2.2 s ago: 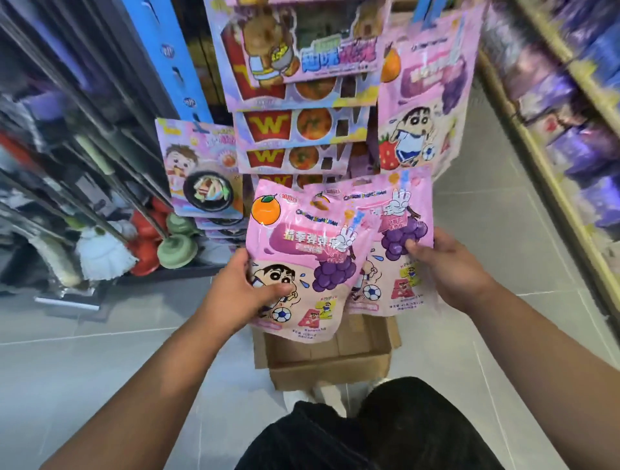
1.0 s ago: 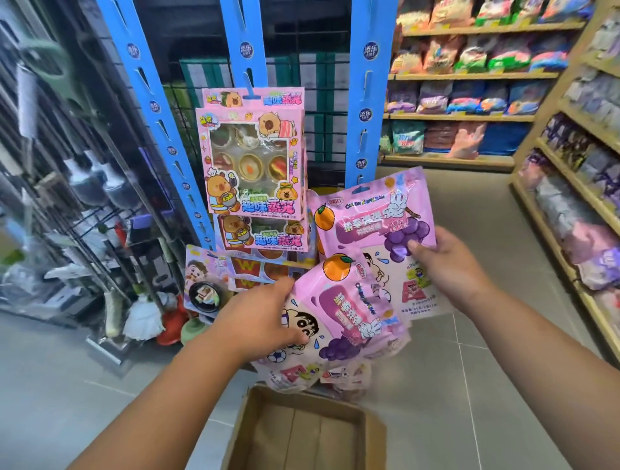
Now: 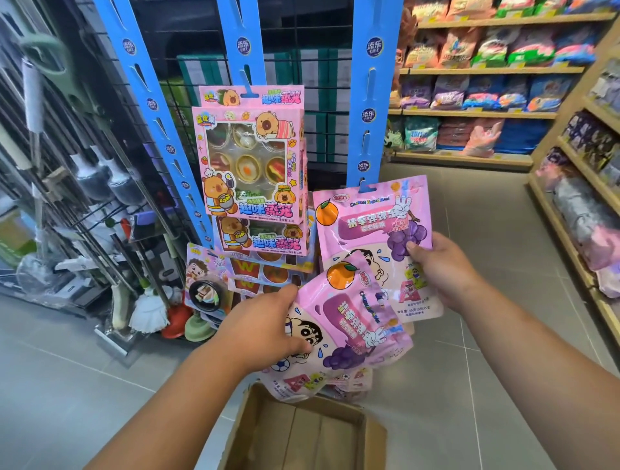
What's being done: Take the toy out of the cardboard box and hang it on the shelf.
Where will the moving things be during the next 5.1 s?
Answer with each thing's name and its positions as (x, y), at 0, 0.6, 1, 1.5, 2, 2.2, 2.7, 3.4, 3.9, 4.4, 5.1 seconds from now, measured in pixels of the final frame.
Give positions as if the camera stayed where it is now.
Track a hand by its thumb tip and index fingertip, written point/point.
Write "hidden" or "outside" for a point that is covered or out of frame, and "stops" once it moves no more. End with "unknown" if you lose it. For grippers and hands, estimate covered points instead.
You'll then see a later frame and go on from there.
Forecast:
pink cartoon candy pouch: (380, 250) (371, 247) (366, 299) stops
pink cartoon candy pouch: (331, 329) (333, 322) (341, 285) (376, 221) (376, 211) (374, 219) (366, 214) stops
left hand: (313, 343)/(297, 307) (311, 334)/(296, 296) (321, 307)/(299, 277) (369, 239)/(336, 222) (382, 215)/(332, 212) (368, 229)/(334, 227) (350, 265)/(306, 234) (322, 278)/(321, 270) (332, 303)/(324, 303) (337, 302)/(326, 293) (336, 319)/(328, 310)
right hand: (406, 243)/(400, 239) (400, 256)/(398, 254) (420, 256)/(425, 244) (403, 245)/(423, 197) (403, 227)/(416, 184) (400, 236)/(412, 196) (387, 262)/(416, 230) (385, 295)/(426, 275) (392, 302)/(414, 282) (392, 334)/(398, 299) (380, 347)/(402, 310)

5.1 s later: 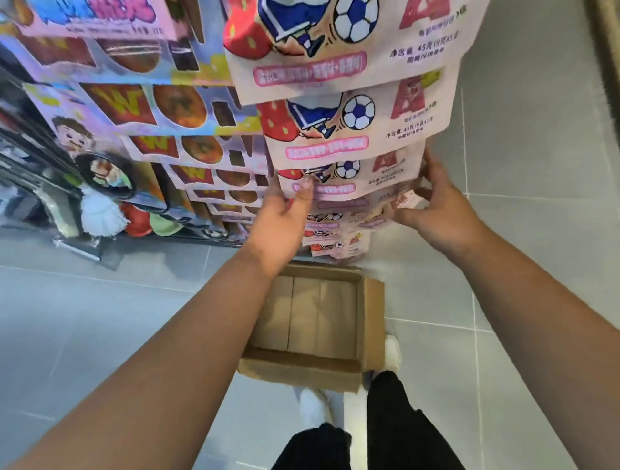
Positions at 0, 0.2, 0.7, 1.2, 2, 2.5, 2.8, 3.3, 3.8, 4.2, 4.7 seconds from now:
left hand: (308, 177)/(298, 167) (303, 175)/(290, 159) (306, 189)/(294, 172) (305, 198)/(296, 183) (305, 199)/(306, 198) (304, 213)/(297, 199) (306, 223)/(296, 210) (301, 233)/(295, 221) (300, 232)/(294, 223) (316, 247)/(302, 234) (318, 245)/(318, 235)
right hand: (383, 210)/(416, 148) (367, 219)/(399, 164) (366, 228)/(395, 173) (366, 222)/(391, 174) (398, 210)/(391, 211) (366, 224)/(368, 213) (355, 231)/(370, 206) (357, 242)/(364, 216) (363, 250)/(370, 222) (365, 239)/(381, 206) (362, 247)/(363, 220)

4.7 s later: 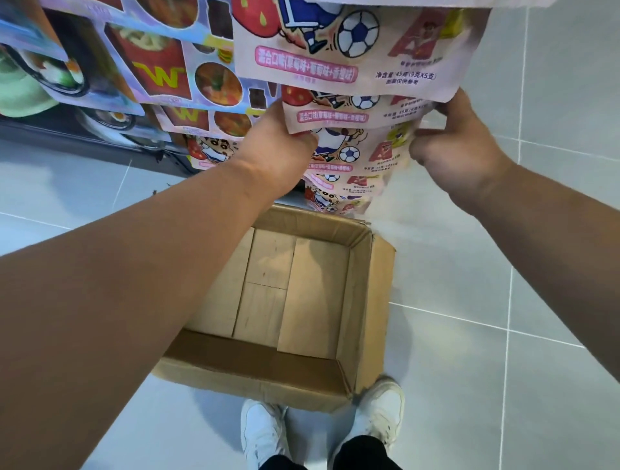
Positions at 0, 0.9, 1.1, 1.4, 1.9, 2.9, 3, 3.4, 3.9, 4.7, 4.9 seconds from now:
left hand: (308, 133)/(312, 113) (240, 226)/(214, 95) unknown
right hand: (410, 150)/(420, 89) (377, 241)/(393, 148) unknown

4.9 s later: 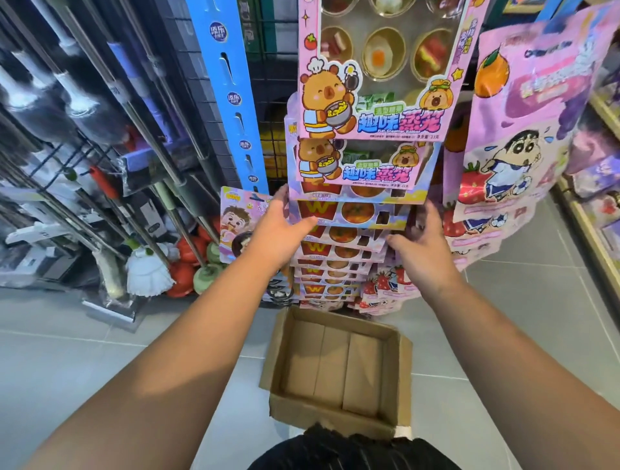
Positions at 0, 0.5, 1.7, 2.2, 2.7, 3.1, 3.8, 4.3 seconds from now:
left hand: (315, 213)/(286, 183) (315, 225)/(292, 194) (304, 237)/(285, 210) (308, 237)/(301, 218) (305, 241)/(301, 223) (300, 238)/(300, 224) (307, 266)/(300, 248) (314, 266)/(292, 242)
right hand: (384, 235)/(408, 191) (387, 237)/(405, 205) (374, 261)/(387, 231) (368, 269)/(377, 247) (372, 265)/(383, 252) (371, 270)/(382, 256) (365, 273)/(374, 258) (359, 280)/(374, 257)

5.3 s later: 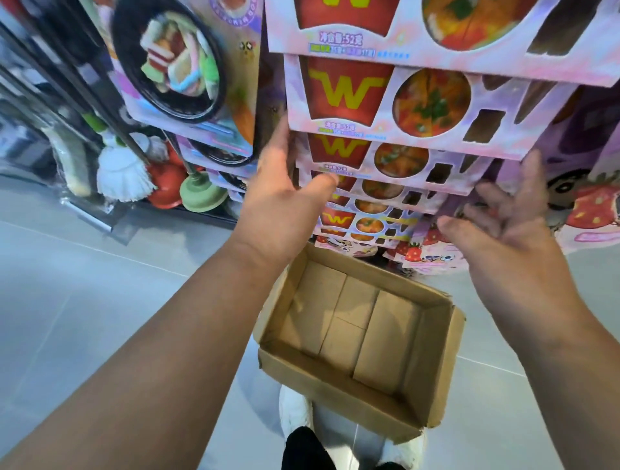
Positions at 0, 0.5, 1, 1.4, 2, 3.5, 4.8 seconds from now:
left hand: (333, 176)/(313, 111) (323, 186)/(315, 146) (329, 194)/(309, 140) (332, 200)/(313, 148) (343, 190)/(337, 190) (326, 232)/(316, 195) (118, 102)/(97, 4)
right hand: (438, 219)/(525, 146) (410, 223)/(461, 177) (415, 222)/(443, 186) (398, 231)/(426, 190) (390, 230)/(452, 188) (381, 249)/(398, 225) (186, 132)/(253, 56)

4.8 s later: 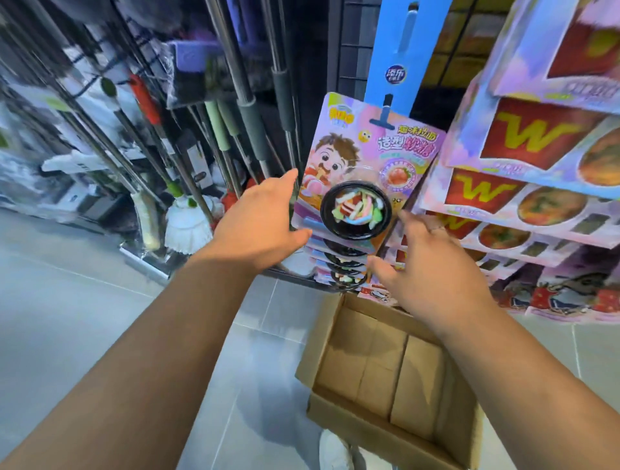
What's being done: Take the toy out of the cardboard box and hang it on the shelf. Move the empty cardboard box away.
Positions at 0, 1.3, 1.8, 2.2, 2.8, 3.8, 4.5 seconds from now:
left hand: (309, 229)/(297, 169) (329, 252)/(320, 216) (328, 266)/(321, 234) (329, 275)/(323, 245) (335, 282)/(327, 247) (330, 311)/(326, 280) (413, 351)/(439, 318)
right hand: (368, 256)/(400, 207) (363, 281)/(390, 246) (359, 283)/(382, 252) (362, 293)/(381, 269) (358, 290)/(371, 267) (361, 304)/(376, 277) (462, 411)/(498, 375)

